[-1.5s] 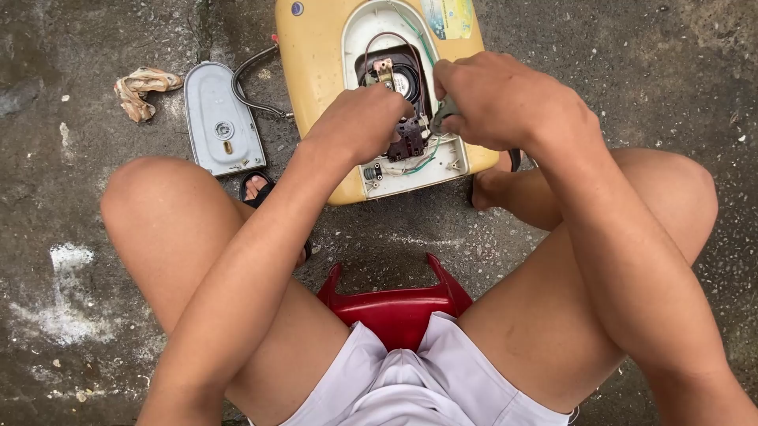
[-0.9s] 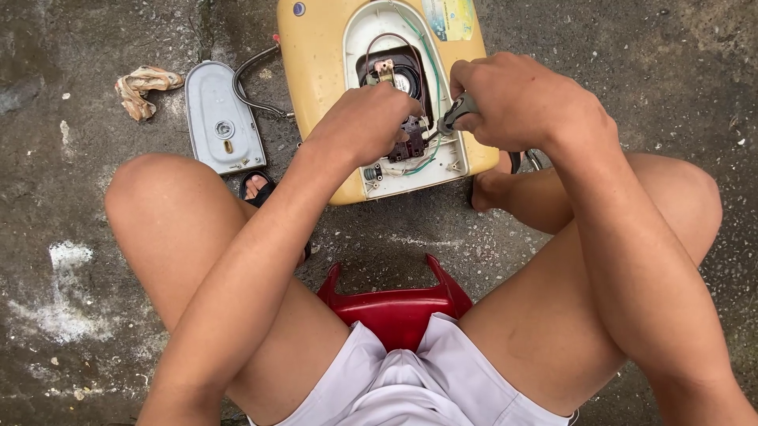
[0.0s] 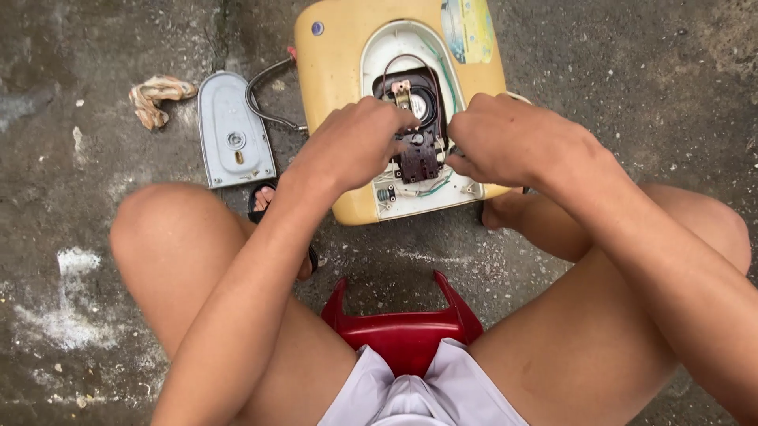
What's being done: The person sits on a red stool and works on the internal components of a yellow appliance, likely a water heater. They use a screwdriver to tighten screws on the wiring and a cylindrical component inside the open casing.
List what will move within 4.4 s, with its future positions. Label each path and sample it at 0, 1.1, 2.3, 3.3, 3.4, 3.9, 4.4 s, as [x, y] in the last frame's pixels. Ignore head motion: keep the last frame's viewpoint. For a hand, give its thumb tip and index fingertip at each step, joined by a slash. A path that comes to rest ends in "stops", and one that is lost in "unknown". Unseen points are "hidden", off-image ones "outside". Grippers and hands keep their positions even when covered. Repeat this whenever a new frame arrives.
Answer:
left hand: [402, 147]/[415, 136] [444, 159]/[439, 158] [441, 162]/[434, 167] [451, 174]/[442, 152] [451, 166]/[441, 159] [435, 167]/[443, 153] [438, 163]/[441, 147]
right hand: [453, 156]/[487, 161] [441, 109]/[476, 130] [455, 143]/[475, 157] [466, 149]/[482, 134] [464, 158]/[475, 135] [463, 156]/[495, 153] [461, 181]/[483, 165]

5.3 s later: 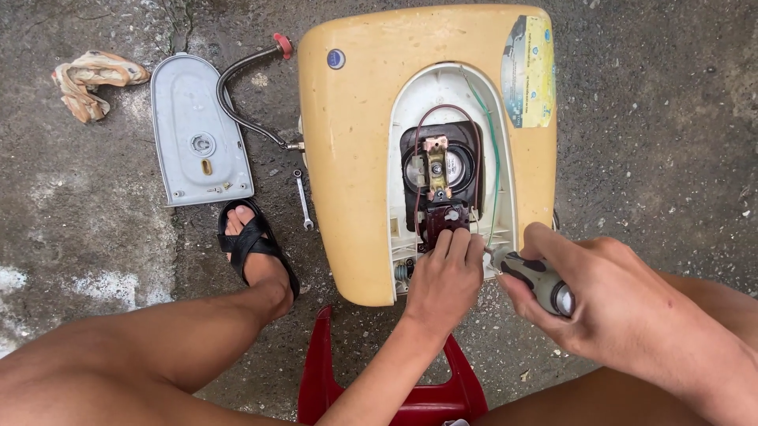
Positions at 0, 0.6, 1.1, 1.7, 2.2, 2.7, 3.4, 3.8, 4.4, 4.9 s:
grey and black screwdriver: [522, 270] [520, 271] [523, 279] [537, 290] [529, 290] [508, 288] [523, 291] [524, 297] [510, 301] [534, 285]
left hand: [469, 247]/[472, 243] [469, 255]/[472, 242] [462, 251]/[464, 243] [473, 243]/[472, 239] [462, 250]/[469, 238] [470, 248]/[463, 245] [473, 244]/[471, 235] [476, 247]/[468, 241] [484, 252]/[477, 239] [466, 243]/[467, 242]
right hand: [505, 292]/[536, 278] [508, 301]/[530, 286] [524, 312]/[530, 284] [500, 290]/[555, 270] [518, 299]/[553, 295] [499, 315]/[511, 275] [541, 266]/[589, 284] [549, 278]/[578, 290] [521, 310]/[547, 299] [509, 278]/[593, 296]

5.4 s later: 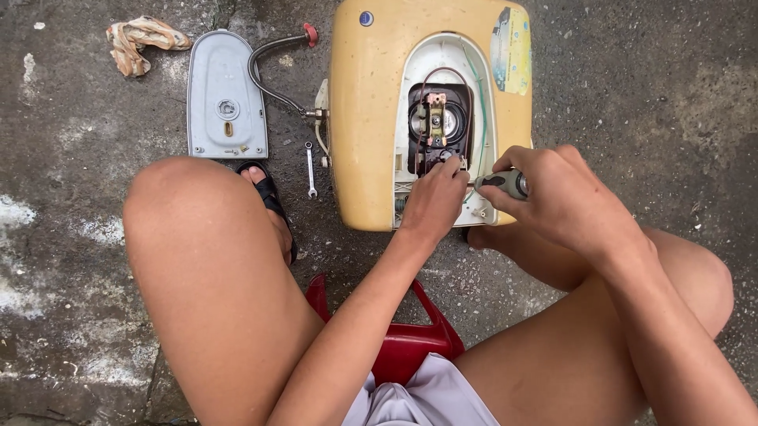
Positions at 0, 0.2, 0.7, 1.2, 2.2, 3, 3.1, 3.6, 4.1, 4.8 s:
grey and black screwdriver: [495, 183] [493, 183] [495, 186] [500, 187] [499, 191] [508, 175] [508, 176] [533, 179] [527, 176] [497, 192]
left hand: [456, 187]/[455, 192] [459, 200]/[468, 177] [453, 199]/[469, 177] [455, 199]/[468, 181] [469, 188]/[462, 187] [467, 184]/[458, 189] [467, 187]/[457, 189] [471, 203]/[473, 173] [473, 188]/[473, 182] [456, 191]/[463, 168]
right hand: [484, 194]/[505, 185] [489, 199]/[491, 179] [501, 166]/[524, 159] [514, 259]/[507, 192] [523, 154]/[503, 181] [493, 162]/[489, 185] [489, 169]/[490, 189] [527, 182]/[527, 193] [516, 190]/[511, 183] [491, 183]/[505, 209]

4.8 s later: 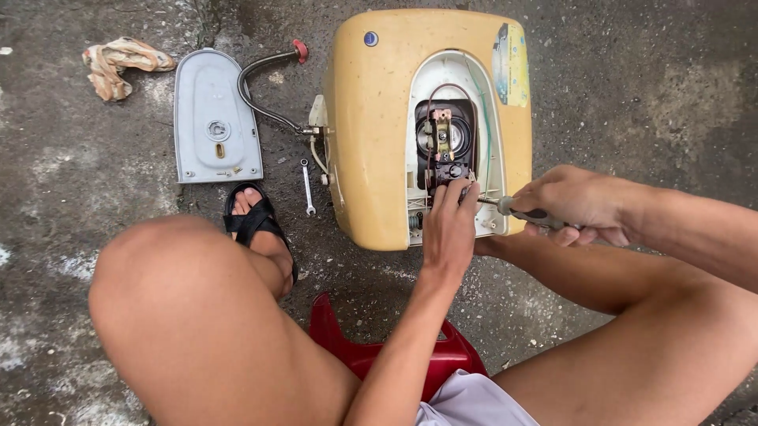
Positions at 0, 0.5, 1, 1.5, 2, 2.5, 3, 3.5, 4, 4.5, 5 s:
grey and black screwdriver: [519, 208] [517, 199] [517, 202] [506, 199] [531, 217] [519, 201] [516, 196] [510, 194] [516, 198] [508, 213] [510, 221]
left hand: [467, 205]/[474, 183] [483, 197]/[497, 195] [485, 207]/[495, 203] [480, 202]/[495, 199] [484, 197]/[493, 198] [480, 197]/[491, 194] [476, 198]/[496, 197] [489, 196]/[506, 187] [490, 201]/[501, 197] [490, 208]/[501, 207] [484, 208]/[491, 206]
right hand: [512, 200]/[529, 225] [513, 201]/[504, 211] [531, 216]/[511, 206] [545, 211]/[503, 194] [530, 208]/[509, 225] [515, 204]/[517, 234] [514, 206]/[537, 223] [526, 199]/[503, 181] [551, 221]/[525, 208] [543, 229]/[515, 209] [512, 227]/[539, 233]

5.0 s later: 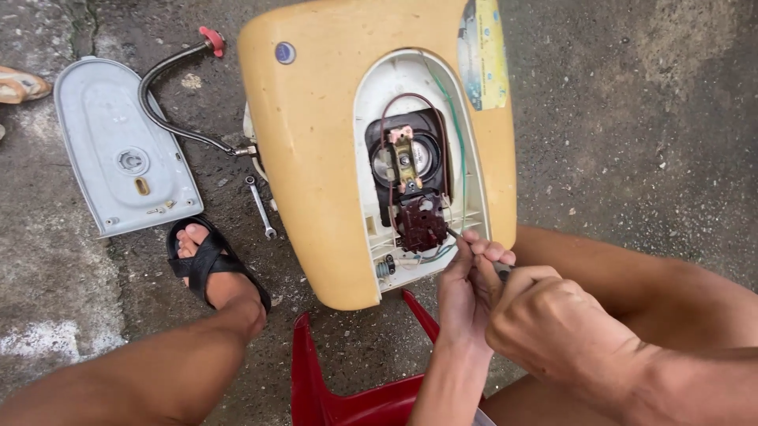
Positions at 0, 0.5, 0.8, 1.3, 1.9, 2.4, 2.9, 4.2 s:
grey and black screwdriver: [495, 270] [513, 264] [503, 262] [559, 263] [553, 250] [549, 261] [544, 272] [549, 274]
left hand: [462, 237]/[471, 236] [458, 237]/[469, 231] [457, 242]/[485, 238] [470, 284]/[449, 256] [498, 285]/[492, 215] [530, 301]/[508, 255] [478, 248]/[477, 244] [542, 300]/[542, 237]
right hand: [498, 283]/[531, 282] [523, 293]/[581, 286] [578, 290]/[548, 295] [527, 302]/[499, 216] [540, 271]/[546, 234] [531, 260]/[549, 221] [525, 293]/[550, 246] [567, 298]/[580, 276]

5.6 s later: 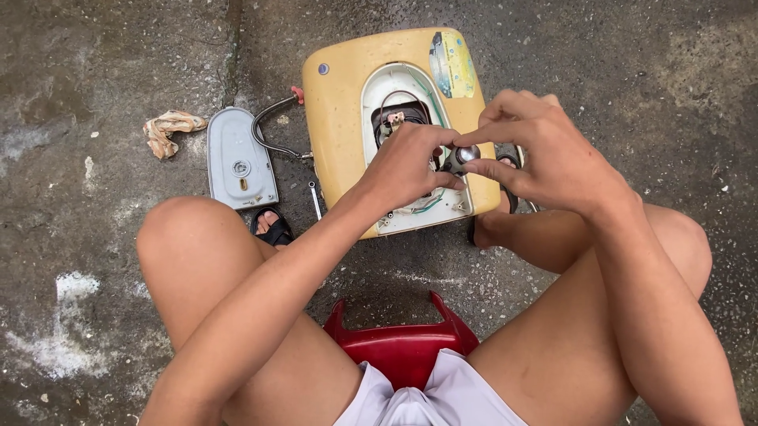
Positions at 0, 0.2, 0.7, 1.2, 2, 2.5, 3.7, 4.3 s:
left hand: [468, 193]/[469, 151] [471, 191]/[456, 158] [458, 181]/[455, 145] [457, 195]/[447, 162] [459, 190]/[450, 163] [464, 190]/[446, 167] [471, 199]/[456, 165] [467, 198]/[458, 164]
right hand: [466, 171]/[454, 146] [454, 171]/[489, 148] [457, 163]/[471, 132] [471, 166]/[452, 150] [454, 166]/[474, 150] [454, 167]/[465, 129] [449, 171]/[484, 154] [448, 180]/[462, 147]

